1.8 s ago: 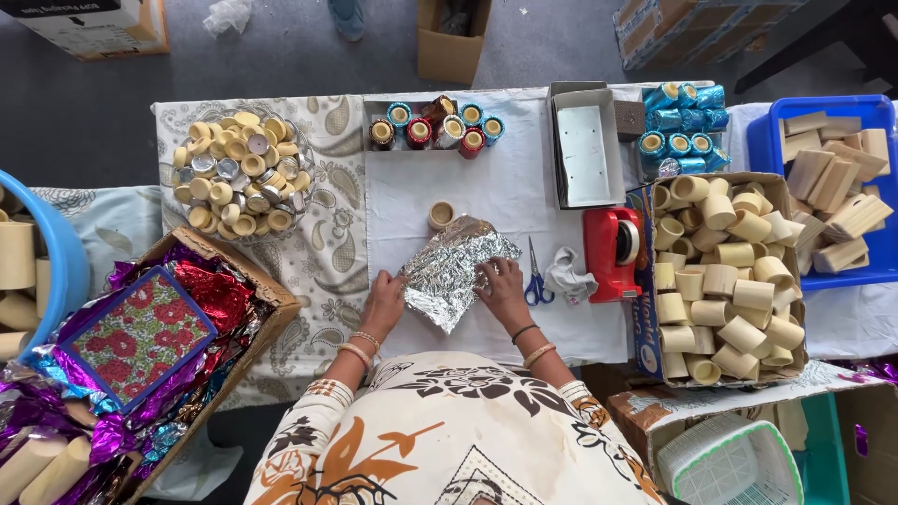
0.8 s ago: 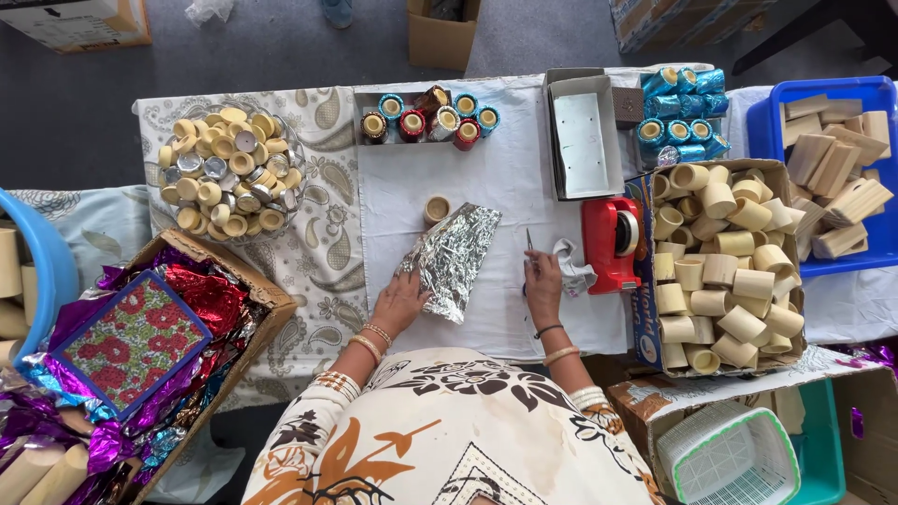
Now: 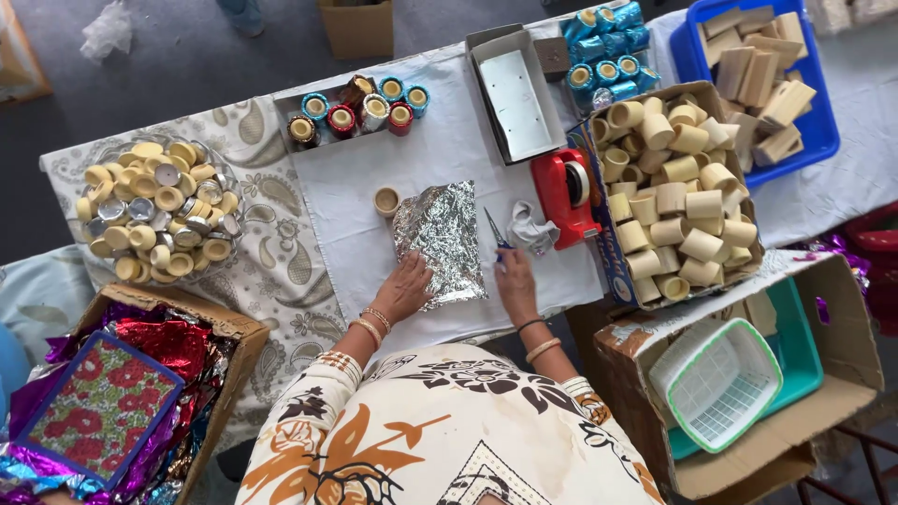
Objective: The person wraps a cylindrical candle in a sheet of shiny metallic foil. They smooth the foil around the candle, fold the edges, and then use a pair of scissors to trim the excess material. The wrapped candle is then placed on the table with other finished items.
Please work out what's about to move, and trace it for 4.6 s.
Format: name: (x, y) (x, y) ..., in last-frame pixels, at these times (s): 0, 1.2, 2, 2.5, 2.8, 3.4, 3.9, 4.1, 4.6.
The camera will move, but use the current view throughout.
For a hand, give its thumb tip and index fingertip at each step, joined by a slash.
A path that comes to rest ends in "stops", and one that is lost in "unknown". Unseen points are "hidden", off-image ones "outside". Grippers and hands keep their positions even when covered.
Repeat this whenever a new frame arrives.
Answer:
silver and copper foil sheet: (439, 244) (424, 254) (427, 253) (427, 261) (430, 254) (424, 233) stops
left hand: (433, 296)/(429, 269) (405, 297)/(394, 297) (416, 315)/(435, 278) (401, 319)/(412, 300) (395, 308)/(405, 292) (392, 263)/(387, 260) (392, 266)/(386, 260) (397, 269)/(387, 259) (392, 280)/(398, 263)
right hand: (496, 266)/(499, 249) (452, 318)/(457, 263) (509, 262)/(514, 244) (484, 283)/(463, 267) (468, 289)/(453, 277) (459, 278)/(463, 268) (461, 263)/(468, 255) stops

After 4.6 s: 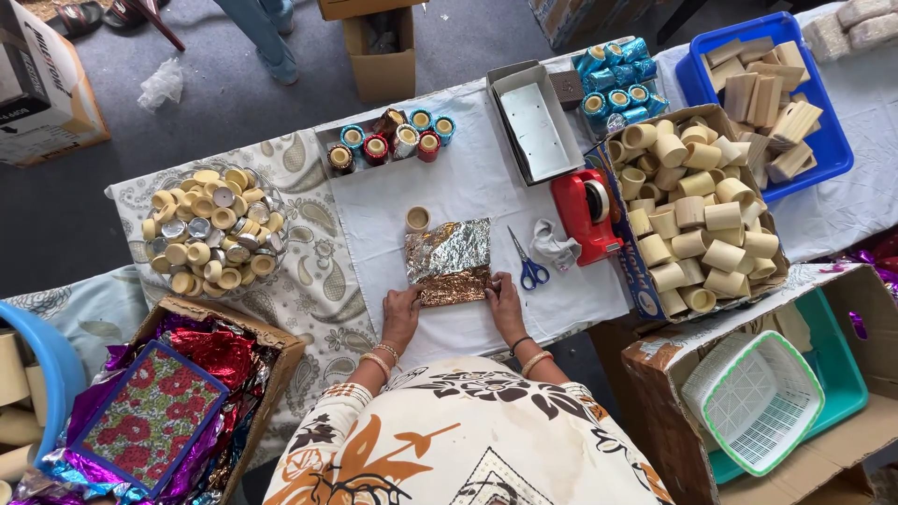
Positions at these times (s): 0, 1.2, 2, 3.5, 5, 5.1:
left hand: (419, 303)/(424, 286) (418, 309)/(428, 290) (457, 328)/(464, 296) (428, 340)/(439, 308) (420, 285)/(418, 280) (418, 286)/(420, 281)
right hand: (488, 289)/(495, 277) (492, 297)/(489, 287) (488, 298)/(490, 290) (456, 319)/(463, 285) (458, 305)/(462, 282) (458, 305)/(462, 282)

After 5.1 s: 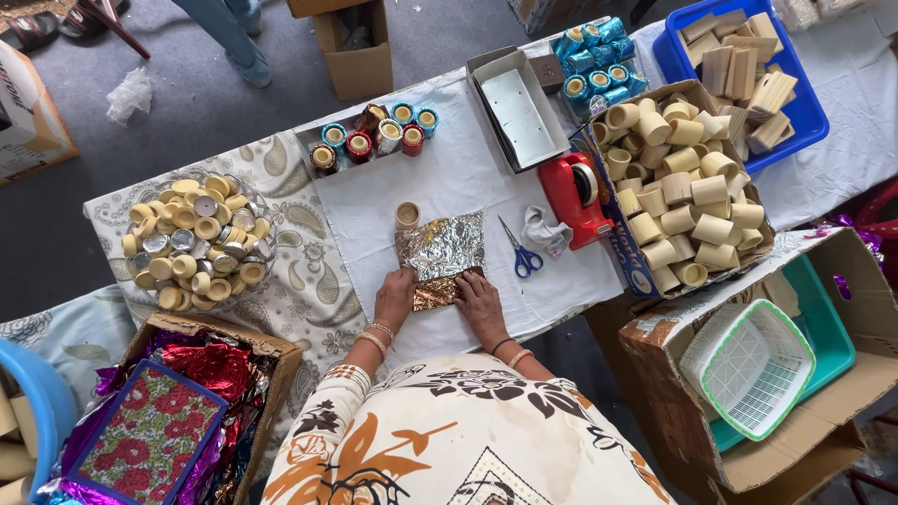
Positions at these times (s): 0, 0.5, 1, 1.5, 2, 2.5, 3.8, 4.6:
silver and copper foil sheet: (441, 258) (442, 255) (442, 260) (444, 257) (444, 259) (445, 258) (472, 262) (488, 253)
left hand: (413, 284)/(415, 279) (440, 334)/(443, 298) (437, 335)/(442, 306) (436, 333)/(438, 307) (437, 334)/(444, 302) (434, 330)/(442, 301) (432, 250)/(437, 254) (481, 235)/(475, 231)
right hand: (454, 300)/(458, 276) (455, 302)/(459, 278) (465, 305)/(469, 281) (439, 335)/(439, 299) (474, 312)/(485, 279) (464, 304)/(466, 271) (510, 243)/(509, 243) (536, 246)/(538, 243)

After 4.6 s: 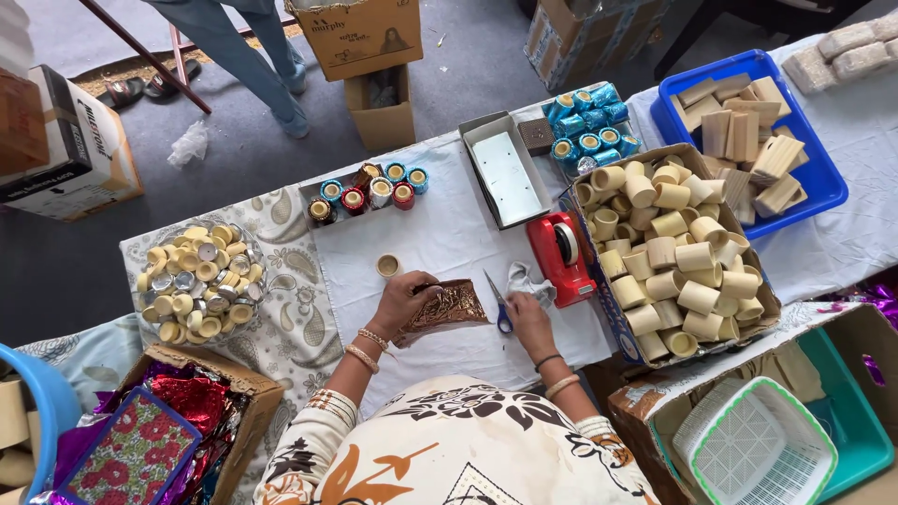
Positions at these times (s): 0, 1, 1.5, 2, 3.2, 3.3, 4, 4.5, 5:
silver and copper foil sheet: (446, 307) (451, 280) (435, 298) stops
left hand: (440, 290)/(436, 285) (436, 279)/(437, 270) (404, 335)/(411, 328) (415, 339)/(411, 314) (422, 345)/(402, 309) (422, 344)/(402, 310) (419, 347)/(402, 305) (413, 343)/(391, 292) (413, 334)/(395, 305)
right hand: (506, 301)/(510, 298) (478, 292)/(480, 277) (465, 325)/(461, 318) (447, 310)/(446, 297) (429, 335)/(402, 286) (429, 337)/(402, 289) (419, 342)/(407, 321) (420, 347)/(403, 300) (422, 356)/(406, 299)

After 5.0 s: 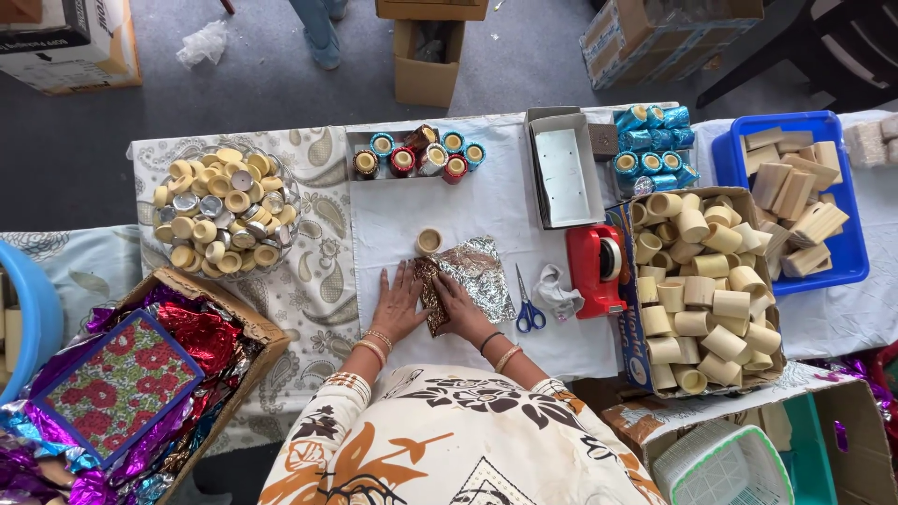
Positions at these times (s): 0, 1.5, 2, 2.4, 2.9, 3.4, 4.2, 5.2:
silver and copper foil sheet: (464, 285) (466, 291) (471, 289) (467, 289) (466, 290) (465, 292) (465, 293) (471, 304)
cream cylindrical candle: (428, 241) (451, 264) (443, 289) (444, 297) (441, 305) (448, 303) (453, 298) hidden
left hand: (430, 311)/(418, 278) (437, 317)/(425, 274) (438, 317)/(424, 273) (437, 318)/(425, 274) (435, 318)/(424, 274) (444, 315)/(445, 296) stops
right hand: (436, 335)/(433, 276) (454, 277)/(463, 252) (445, 309)/(454, 279) (460, 313)/(448, 282) (464, 310)/(443, 290) (463, 313)/(448, 287) (439, 274)/(433, 251) (464, 306)/(456, 298)

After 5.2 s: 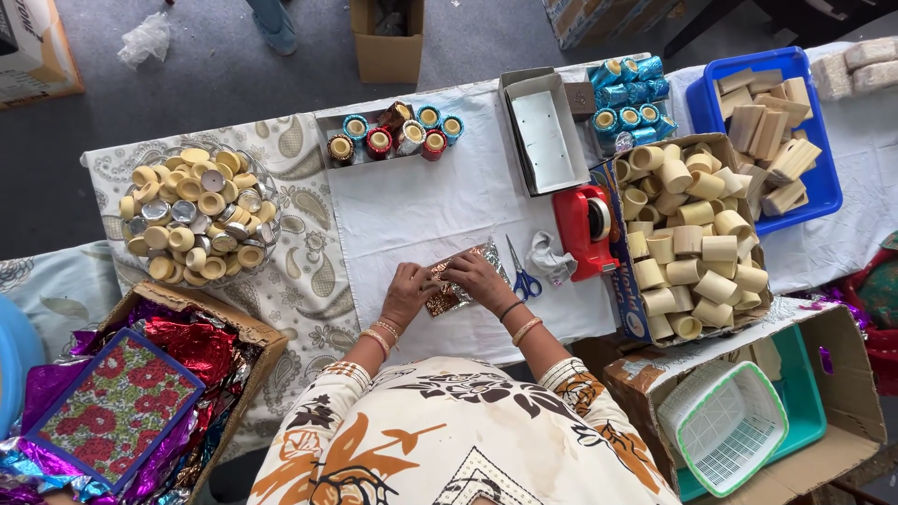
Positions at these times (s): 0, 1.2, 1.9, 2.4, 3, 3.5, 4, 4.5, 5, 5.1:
left hand: (436, 287)/(430, 273) (430, 287)/(441, 271) (436, 289)/(449, 271) (431, 288)/(443, 271) (435, 281)/(437, 269) (426, 283)/(446, 270) stops
right hand: (454, 280)/(444, 274) (462, 307)/(460, 292) (460, 284)/(450, 275) (445, 277)/(444, 269) (451, 269)/(450, 264) (463, 253)/(460, 251) (485, 261)/(499, 247) (480, 233)/(479, 224) (504, 250)/(509, 239) (499, 246)/(499, 230)

